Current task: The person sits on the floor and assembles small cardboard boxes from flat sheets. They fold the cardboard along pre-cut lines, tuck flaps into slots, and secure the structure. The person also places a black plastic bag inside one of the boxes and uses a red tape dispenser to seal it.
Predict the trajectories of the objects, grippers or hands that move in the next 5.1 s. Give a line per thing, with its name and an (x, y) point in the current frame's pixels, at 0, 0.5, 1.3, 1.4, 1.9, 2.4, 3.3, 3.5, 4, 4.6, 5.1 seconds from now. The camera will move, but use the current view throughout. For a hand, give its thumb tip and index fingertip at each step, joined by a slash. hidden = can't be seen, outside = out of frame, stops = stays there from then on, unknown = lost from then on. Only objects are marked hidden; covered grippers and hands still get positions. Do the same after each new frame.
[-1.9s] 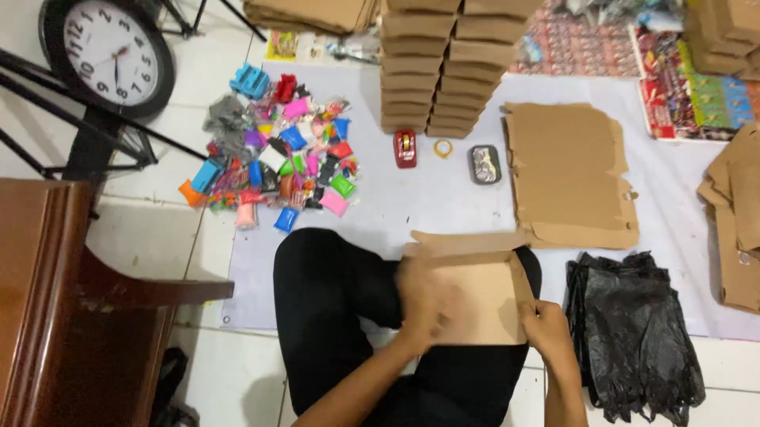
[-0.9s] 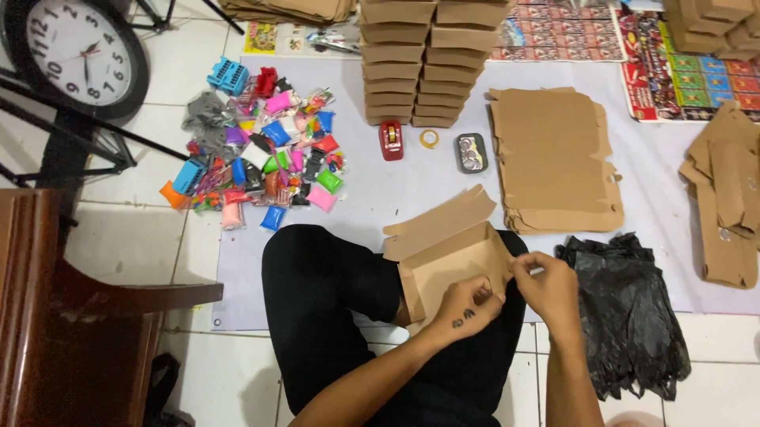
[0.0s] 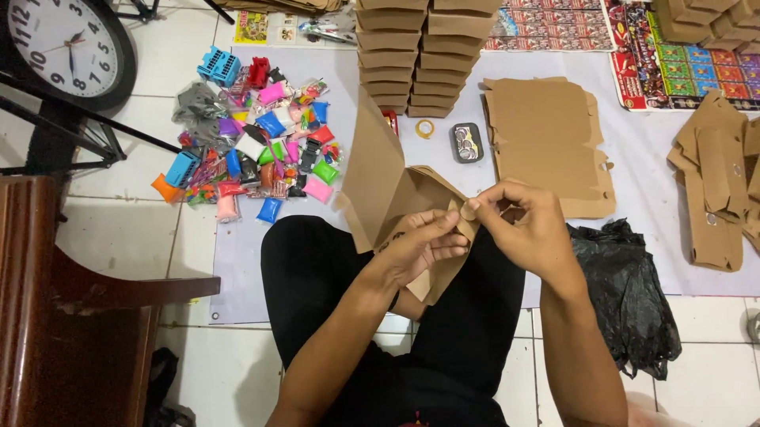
brown cardboard box with hinged lid: (410, 208) (440, 221) (469, 230) (473, 233) (469, 236) (477, 240) (480, 257) (487, 257) (503, 267) (508, 262) (526, 283)
left hand: (451, 216)/(454, 223) (480, 230)/(479, 238) (517, 249)/(519, 250) (521, 255)/(519, 254) (522, 267)/(519, 266) (509, 273)/(513, 260) (421, 281)/(421, 290) (428, 282)/(426, 295) (442, 291)/(446, 301) (462, 304)/(460, 307) (467, 312)/(469, 308)
right hand: (476, 206)/(473, 209) (495, 224)/(494, 233) (534, 240)/(533, 243) (534, 248)/(532, 250) (533, 269)/(533, 266) (526, 270)/(533, 283) (522, 282)/(547, 268) (462, 304)/(476, 286) (444, 313)/(451, 298) (466, 312)/(460, 309) (467, 321)/(457, 316)

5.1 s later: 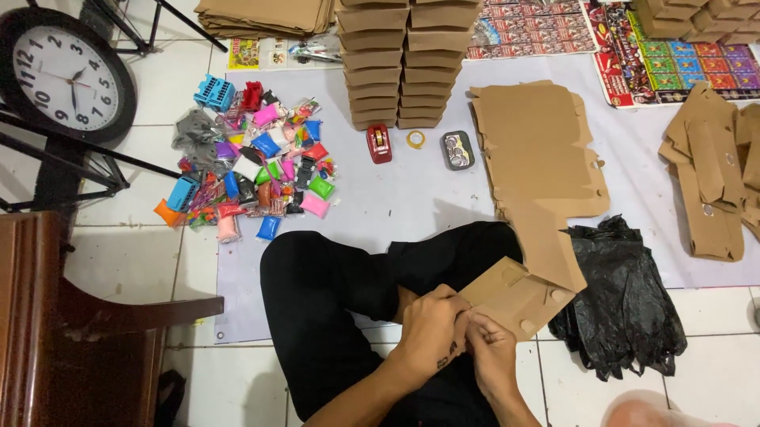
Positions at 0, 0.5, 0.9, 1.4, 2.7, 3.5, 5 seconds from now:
brown cardboard box with hinged lid: (522, 282) (510, 281) (516, 258) (494, 222) (433, 204) (366, 252) (372, 257)
left hand: (464, 314)/(466, 310) (465, 311)/(462, 305) (479, 278)/(476, 272) (441, 208)/(436, 206) (397, 211)/(397, 211) (318, 289)/(320, 292) (327, 293)/(325, 290)
right hand: (467, 324)/(458, 319) (472, 314)/(456, 317) (484, 288)/(474, 283) (445, 214)/(432, 220) (409, 216)/(402, 216) (328, 290)/(325, 291) (331, 296)/(329, 302)

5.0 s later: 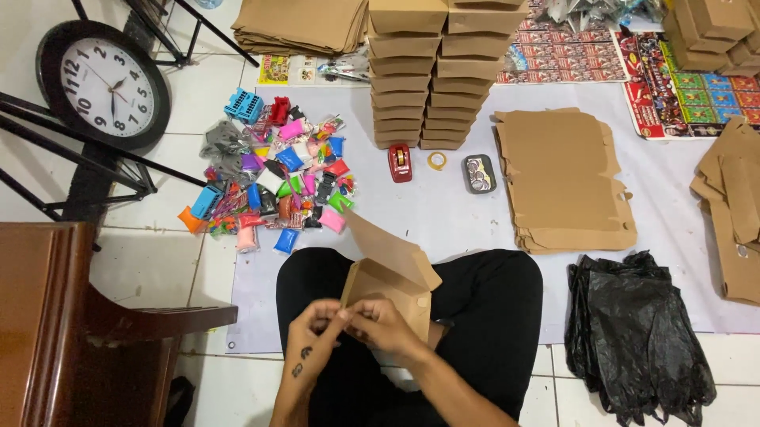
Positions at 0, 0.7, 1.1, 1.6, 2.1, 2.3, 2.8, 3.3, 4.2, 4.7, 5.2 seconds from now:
brown cardboard box with hinged lid: (389, 280) (422, 258) (434, 199) (418, 195) (414, 198) (413, 198) (400, 213) (405, 220) (415, 212) (447, 235) (486, 258)
left hand: (343, 315)/(341, 311) (379, 275)/(374, 246) (391, 205)/(376, 198) (391, 205)/(363, 210) (388, 203)/(361, 207) (386, 204)/(361, 210) (379, 218)/(349, 225) (371, 243)/(341, 244) (379, 223)/(357, 226) (408, 244)/(397, 237) (448, 289)/(458, 267)
right hand: (347, 318)/(345, 323) (384, 309)/(385, 309) (421, 281)/(418, 265) (427, 264)/(427, 262) (427, 259)/(423, 256) (423, 256)/(421, 262) (439, 263)/(427, 273) (413, 306)/(411, 313) (416, 287)/(414, 279) (431, 292)/(430, 286) (451, 283)/(447, 275)

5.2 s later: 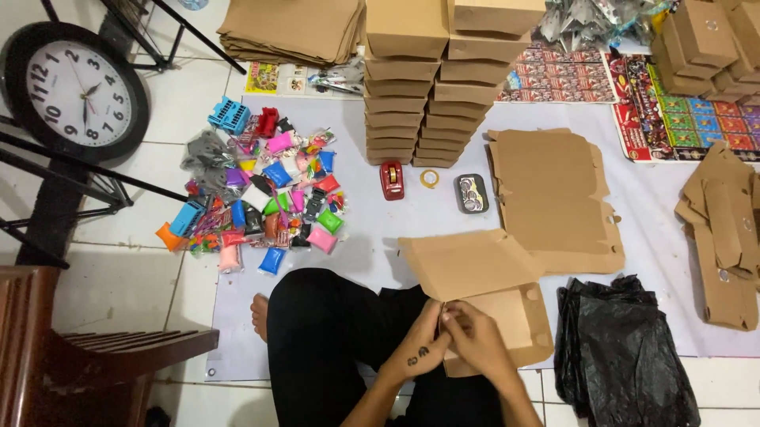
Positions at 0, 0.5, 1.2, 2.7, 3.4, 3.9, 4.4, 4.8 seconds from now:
brown cardboard box with hinged lid: (484, 297) (503, 274) (478, 225) (457, 282) (414, 298) (406, 302) (403, 306) (401, 314)
left hand: (445, 329)/(456, 306) (439, 335)/(441, 255) (388, 254)/(396, 213) (336, 278)/(353, 279) (426, 292)/(428, 282) (442, 307)/(438, 299) (449, 313)/(446, 307) (440, 318)/(442, 315)
right hand: (448, 321)/(443, 309) (433, 299)/(434, 286) (389, 308)/(393, 272) (481, 270)/(472, 268) (456, 297)/(459, 297) (455, 305)/(456, 307) (455, 306)/(454, 311) (452, 318)/(454, 317)

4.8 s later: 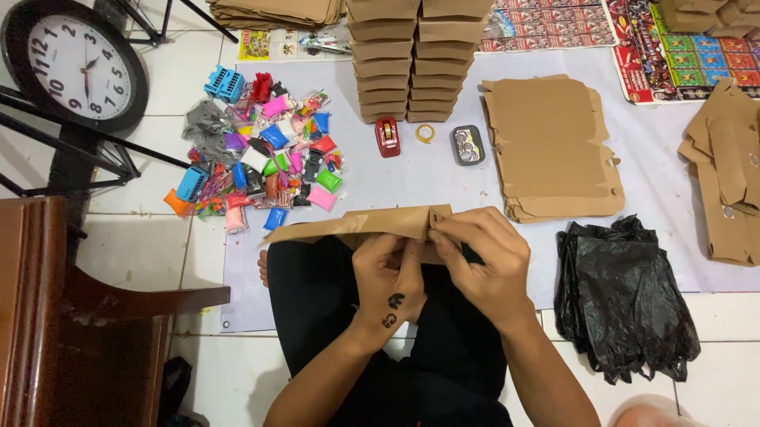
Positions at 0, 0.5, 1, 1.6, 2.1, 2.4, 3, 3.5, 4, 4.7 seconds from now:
brown cardboard box with hinged lid: (386, 230) (398, 235) (420, 212) (418, 244) (438, 232) (472, 232) (476, 226) (504, 217) (405, 198) (391, 195)
left hand: (423, 234)/(426, 232) (429, 232)/(435, 231) (437, 234)/(450, 223) (464, 232)/(470, 233) (460, 237)/(466, 200) (400, 248)/(360, 216) (426, 261)/(426, 248) (410, 247)/(420, 230) (341, 186)/(344, 227) (331, 190)/(343, 207)
right hand: (432, 227)/(434, 227) (447, 236)/(445, 234) (446, 245)/(446, 238) (470, 242)/(468, 237) (512, 218)/(519, 221) (586, 201)/(605, 200) (561, 158)/(592, 135) (565, 127)/(585, 91) (477, 161)/(531, 106) (371, 208)/(385, 158)

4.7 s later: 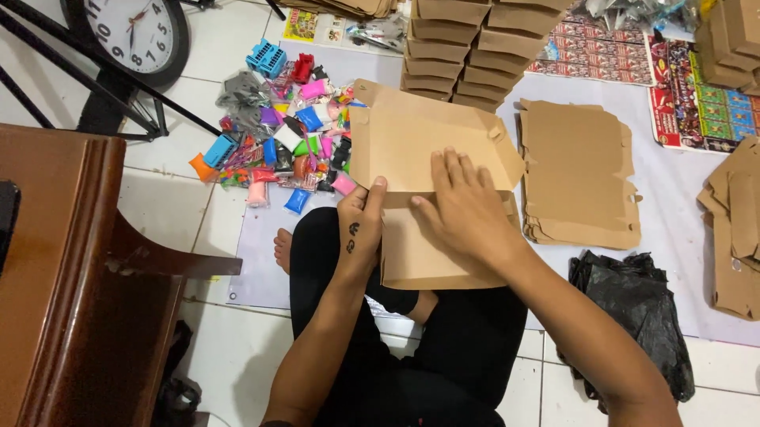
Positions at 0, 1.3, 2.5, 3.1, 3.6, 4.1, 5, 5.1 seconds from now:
brown cardboard box with hinged lid: (437, 192) (404, 202) (412, 213) (439, 242) (442, 217) (446, 208) (449, 216) (451, 216)
left hand: (380, 178)/(388, 196) (344, 182)/(350, 203) (355, 201)/(363, 211) (394, 221)/(396, 224) (388, 203)/(396, 196) (410, 206)/(421, 195) (410, 218)/(409, 216) (419, 219)/(418, 218)
right hand: (415, 202)/(435, 156) (399, 210)/(391, 164) (517, 165)/(552, 134) (491, 225)/(483, 234) (493, 215)/(529, 201) (485, 177)/(470, 188) (435, 220)/(436, 235) (435, 222)/(438, 238)

